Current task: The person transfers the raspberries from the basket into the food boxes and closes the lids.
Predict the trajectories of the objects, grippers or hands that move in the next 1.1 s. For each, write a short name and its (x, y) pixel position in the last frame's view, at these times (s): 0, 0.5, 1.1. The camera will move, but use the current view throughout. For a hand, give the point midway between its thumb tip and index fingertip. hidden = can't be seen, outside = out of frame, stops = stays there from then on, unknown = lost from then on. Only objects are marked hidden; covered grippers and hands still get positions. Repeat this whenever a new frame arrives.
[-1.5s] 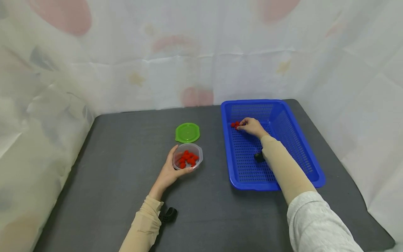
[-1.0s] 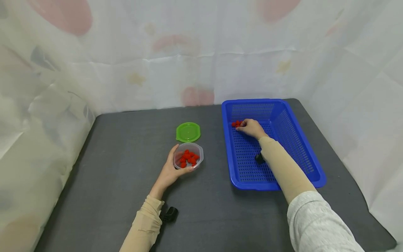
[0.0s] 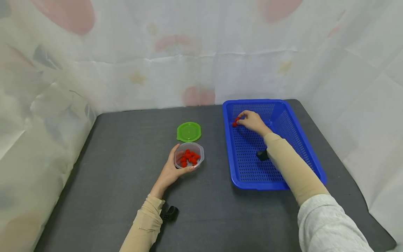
red raspberry: (237, 120) (230, 111) (208, 111)
right hand: (234, 120) (226, 111) (203, 112)

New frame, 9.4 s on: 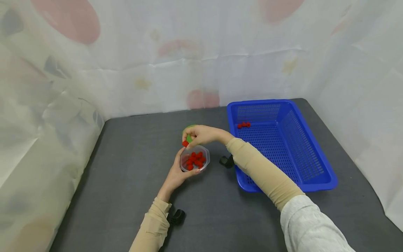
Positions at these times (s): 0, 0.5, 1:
red raspberry: (185, 143) (188, 152) (191, 156)
right hand: (181, 146) (183, 156) (186, 160)

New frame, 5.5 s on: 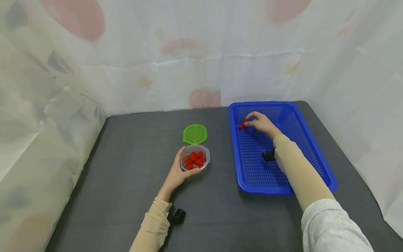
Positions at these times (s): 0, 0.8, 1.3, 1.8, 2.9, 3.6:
red raspberry: (246, 121) (225, 111) (203, 118) (191, 138) (194, 155) hidden
right hand: (242, 121) (221, 111) (198, 120) (187, 140) (188, 158) (185, 152)

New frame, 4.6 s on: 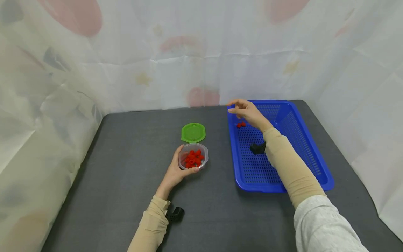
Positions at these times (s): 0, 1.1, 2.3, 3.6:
red raspberry: (243, 124) (243, 124) (243, 125) (232, 108)
right hand: (224, 108) (239, 123) (240, 126) (228, 109)

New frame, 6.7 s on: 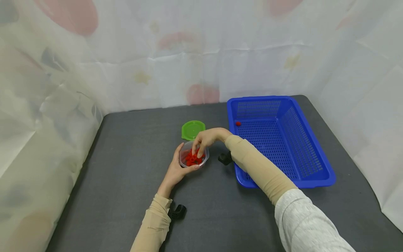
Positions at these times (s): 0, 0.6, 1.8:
right hand: (191, 157) (189, 157) (202, 122)

